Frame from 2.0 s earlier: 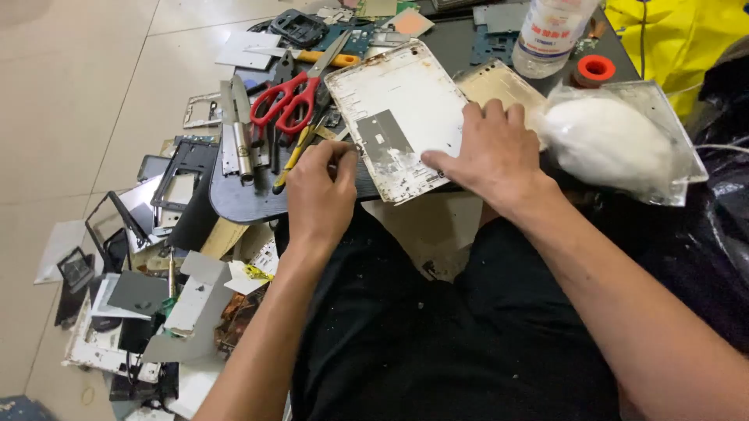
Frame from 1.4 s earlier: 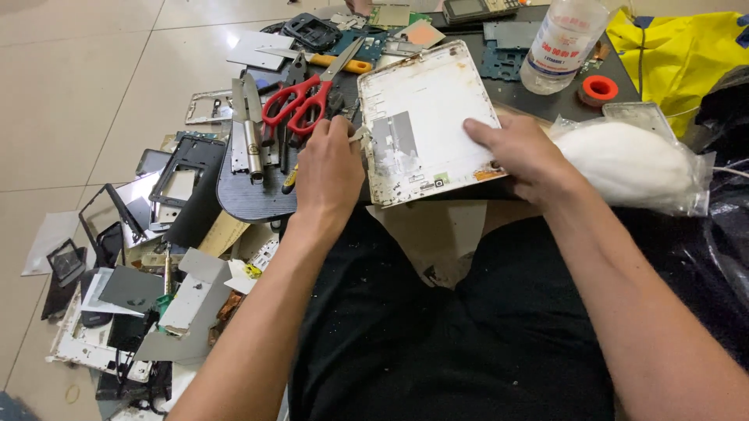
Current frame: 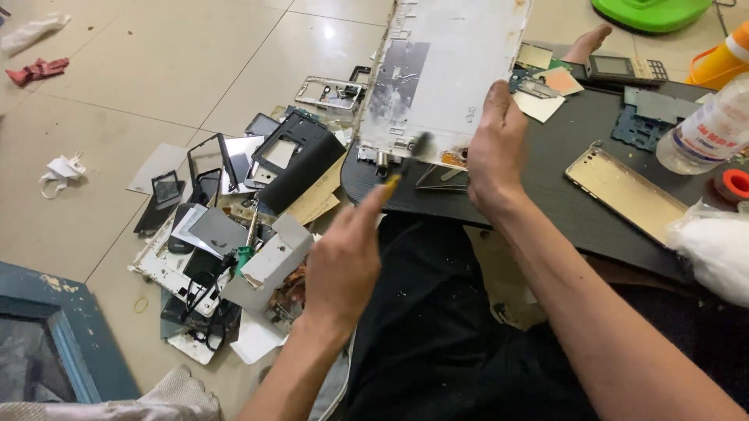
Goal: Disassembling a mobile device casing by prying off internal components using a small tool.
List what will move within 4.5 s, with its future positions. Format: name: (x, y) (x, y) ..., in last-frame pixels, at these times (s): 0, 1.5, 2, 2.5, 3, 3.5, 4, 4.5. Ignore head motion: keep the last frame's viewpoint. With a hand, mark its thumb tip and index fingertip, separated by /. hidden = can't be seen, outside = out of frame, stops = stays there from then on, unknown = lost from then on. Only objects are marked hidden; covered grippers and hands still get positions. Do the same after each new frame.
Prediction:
white tablet back casing: (447, 70) (446, 89) (518, 106) (623, 135) (614, 163) (589, 169) (602, 174) (602, 174)
yellow-handled brush: (396, 178) (405, 190) (484, 189) (533, 185) (482, 125) (483, 134) (478, 150) (478, 150)
small razor blade: hidden hidden hidden (489, 170) (489, 170) (512, 171) (539, 173) (539, 236)
left hand: (374, 214)/(386, 192) (389, 232)/(407, 197) (451, 227)/(481, 198) (507, 217)/(523, 192) (464, 153)/(466, 130) (486, 169)/(475, 157) (541, 185)/(533, 179) (537, 250)/(531, 242)
right hand: (507, 81)/(498, 87) (501, 113)/(473, 126) (575, 127)/(563, 131) (676, 154)/(633, 165) (639, 186)/(655, 188) (617, 190)/(647, 183) (603, 187)/(618, 182) (554, 239)/(546, 253)

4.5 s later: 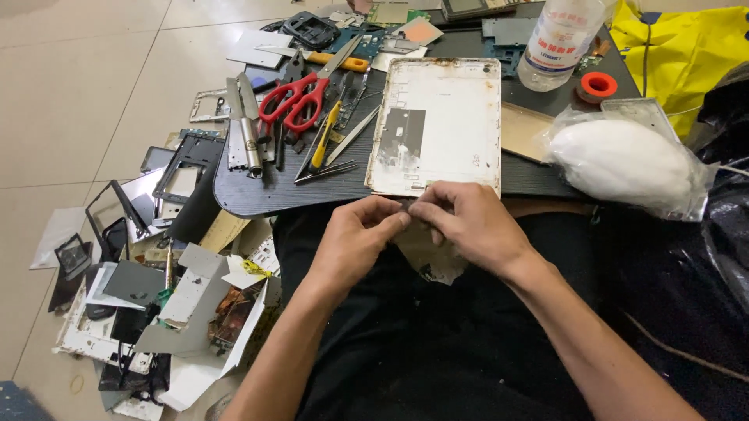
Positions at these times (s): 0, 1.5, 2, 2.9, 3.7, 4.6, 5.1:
white tablet back casing: (437, 126) (437, 126) (408, 125) (430, 145) (432, 169) (417, 203) (413, 215)
small razor blade: (406, 205) (399, 198) (366, 172) (339, 159) (372, 139) (377, 142) (380, 146)
left hand: (409, 218)/(407, 211) (397, 206)/(399, 203) (369, 178)/(369, 177) (337, 159)/(340, 159) (370, 145)/(369, 142) (371, 148)/(369, 149) (378, 152)/(372, 161)
right hand: (416, 205)/(416, 220) (475, 171)/(458, 217) (430, 178)/(404, 198) (478, 127)/(473, 137) (402, 197)/(383, 207) (413, 172)/(469, 153) (431, 151)/(464, 179)

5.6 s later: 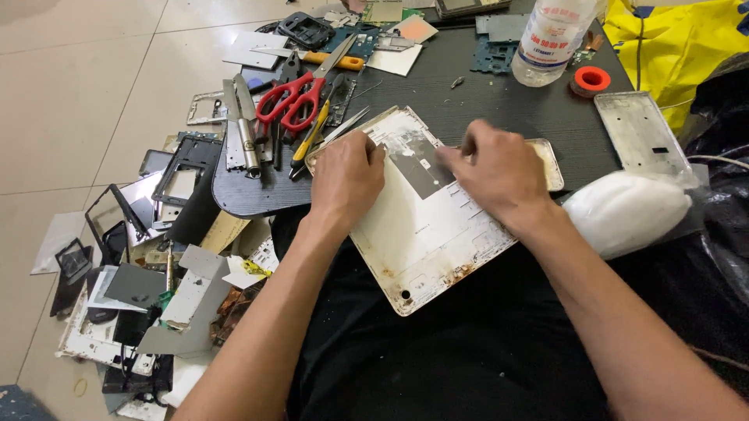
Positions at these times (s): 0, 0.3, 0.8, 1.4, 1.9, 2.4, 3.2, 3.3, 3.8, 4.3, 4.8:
plastic bag of white cotton: (626, 213) (626, 213) (626, 213) (676, 221) (667, 111) (618, 107) stops
right hand: (437, 150)/(464, 165) (538, 194)/(580, 147) (613, 128)/(611, 78) (585, 176)/(576, 140) (558, 38)/(567, 40) (413, 151)/(416, 136) stops

